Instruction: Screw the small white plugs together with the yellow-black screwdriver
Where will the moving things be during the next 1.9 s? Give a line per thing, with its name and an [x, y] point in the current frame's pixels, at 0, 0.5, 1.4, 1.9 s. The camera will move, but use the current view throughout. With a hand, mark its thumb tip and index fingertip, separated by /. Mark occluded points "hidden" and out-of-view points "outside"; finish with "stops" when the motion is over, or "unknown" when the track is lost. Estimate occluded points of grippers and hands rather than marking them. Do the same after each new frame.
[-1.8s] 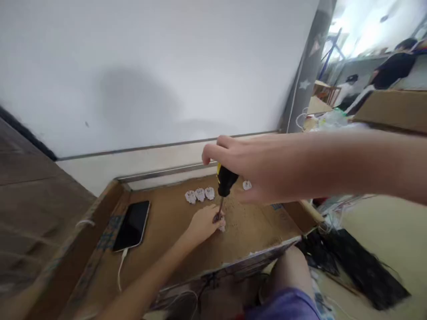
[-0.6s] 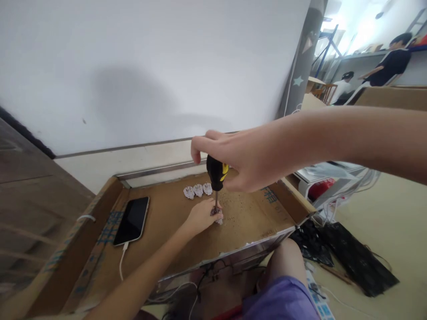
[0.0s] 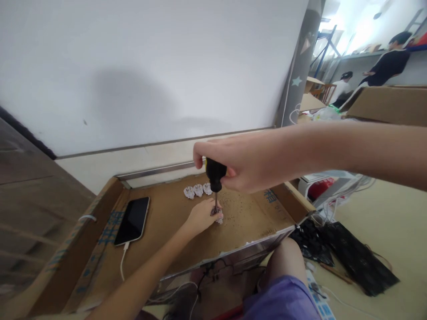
yellow-black screwdriver: [216, 180] [219, 176] [296, 172] hidden
small white plug: [218, 215] [218, 214] [218, 214] [222, 207]
left hand: [220, 214]/[220, 210] [220, 214]/[220, 210] [221, 215]/[221, 211] [224, 207]/[227, 201]
right hand: [219, 184]/[202, 170] [214, 175]/[208, 159] [294, 170]/[300, 163] unknown

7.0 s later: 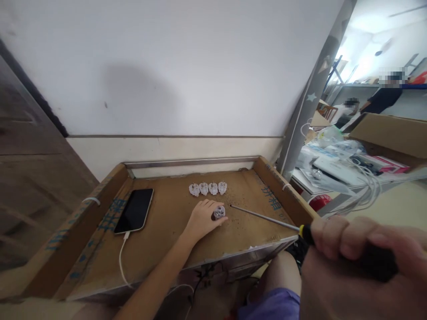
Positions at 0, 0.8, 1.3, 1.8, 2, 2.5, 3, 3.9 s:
yellow-black screwdriver: [311, 233] [256, 181] [239, 166] [225, 169] [220, 169] [219, 169] [221, 168] [228, 172]
right hand: [392, 238]/[392, 256] [259, 159]/[268, 149] [242, 163]/[232, 156] [221, 165]/[213, 159] [219, 164]/[213, 163] [216, 166]/[212, 165] [224, 171]/[212, 159] [238, 167]/[214, 160]

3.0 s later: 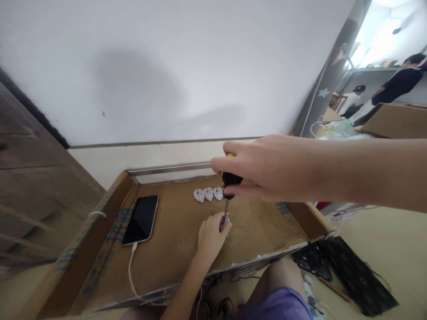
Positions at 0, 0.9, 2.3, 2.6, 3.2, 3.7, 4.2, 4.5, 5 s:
yellow-black screwdriver: [230, 187] [237, 192] [244, 195] [244, 197] [244, 197] [243, 197] [243, 201] [244, 199] [242, 196]
right hand: [233, 190]/[219, 176] [249, 186]/[222, 179] [260, 199]/[241, 192] [260, 204]/[242, 198] [259, 203]/[241, 196] [259, 205]/[245, 197] [259, 205]/[247, 201] [260, 204]/[245, 200] [259, 201]/[242, 193]

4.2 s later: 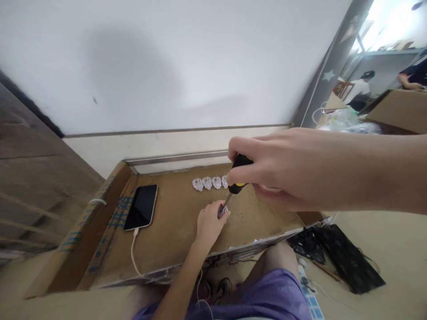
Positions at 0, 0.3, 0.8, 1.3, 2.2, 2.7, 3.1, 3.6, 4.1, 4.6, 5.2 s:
right hand: [251, 190]/[240, 186] [252, 188]/[238, 185] [251, 186]/[235, 179] [250, 189]/[236, 180] [248, 188]/[238, 182] [250, 188]/[238, 183] [249, 191]/[237, 181] [249, 188]/[240, 183] [250, 192]/[241, 184] [250, 190]/[238, 186] [250, 194]/[238, 187]

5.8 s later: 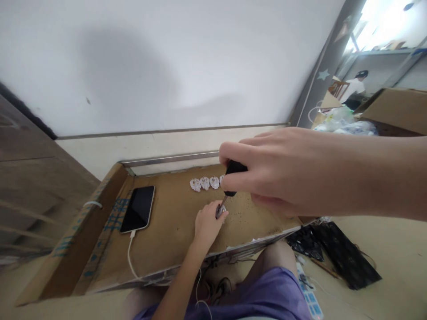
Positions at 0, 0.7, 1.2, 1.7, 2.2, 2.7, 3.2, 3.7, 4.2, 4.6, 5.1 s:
yellow-black screwdriver: [231, 189] [250, 173] [268, 151] [260, 209] [265, 203] stops
translucent grey plug cover: hidden hidden hidden hidden [222, 212] [223, 207] [215, 185] [216, 190] [220, 188] [219, 190] [225, 190]
left hand: [224, 212]/[223, 205] [223, 204]/[220, 193] [210, 201]/[211, 194] [210, 217]/[208, 202] [220, 224]/[224, 204] [224, 223]/[222, 197] [209, 188]/[209, 182] [212, 194]/[213, 194] [207, 193]/[209, 193] [216, 197]/[219, 195] [207, 195]/[209, 192]
right hand: [252, 193]/[237, 190] [264, 194]/[246, 165] [307, 171]/[277, 148] [271, 220]/[269, 216] [215, 213]/[220, 207] [219, 205]/[222, 203] [219, 184]/[220, 181] [216, 189]/[216, 187] [223, 186]/[222, 183] [219, 188]/[218, 186] [226, 186]/[228, 183]

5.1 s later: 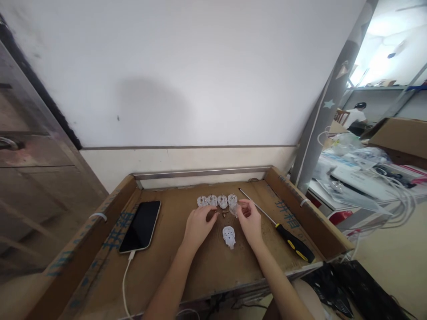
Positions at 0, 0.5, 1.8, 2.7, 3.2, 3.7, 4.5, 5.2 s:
yellow-black screwdriver: [280, 228] [280, 228] hidden [316, 219] [313, 213] [298, 192] [293, 199] [288, 195]
left hand: [215, 215]/[218, 212] [213, 215]/[216, 211] [240, 229]/[241, 229] [245, 232]/[244, 231] stops

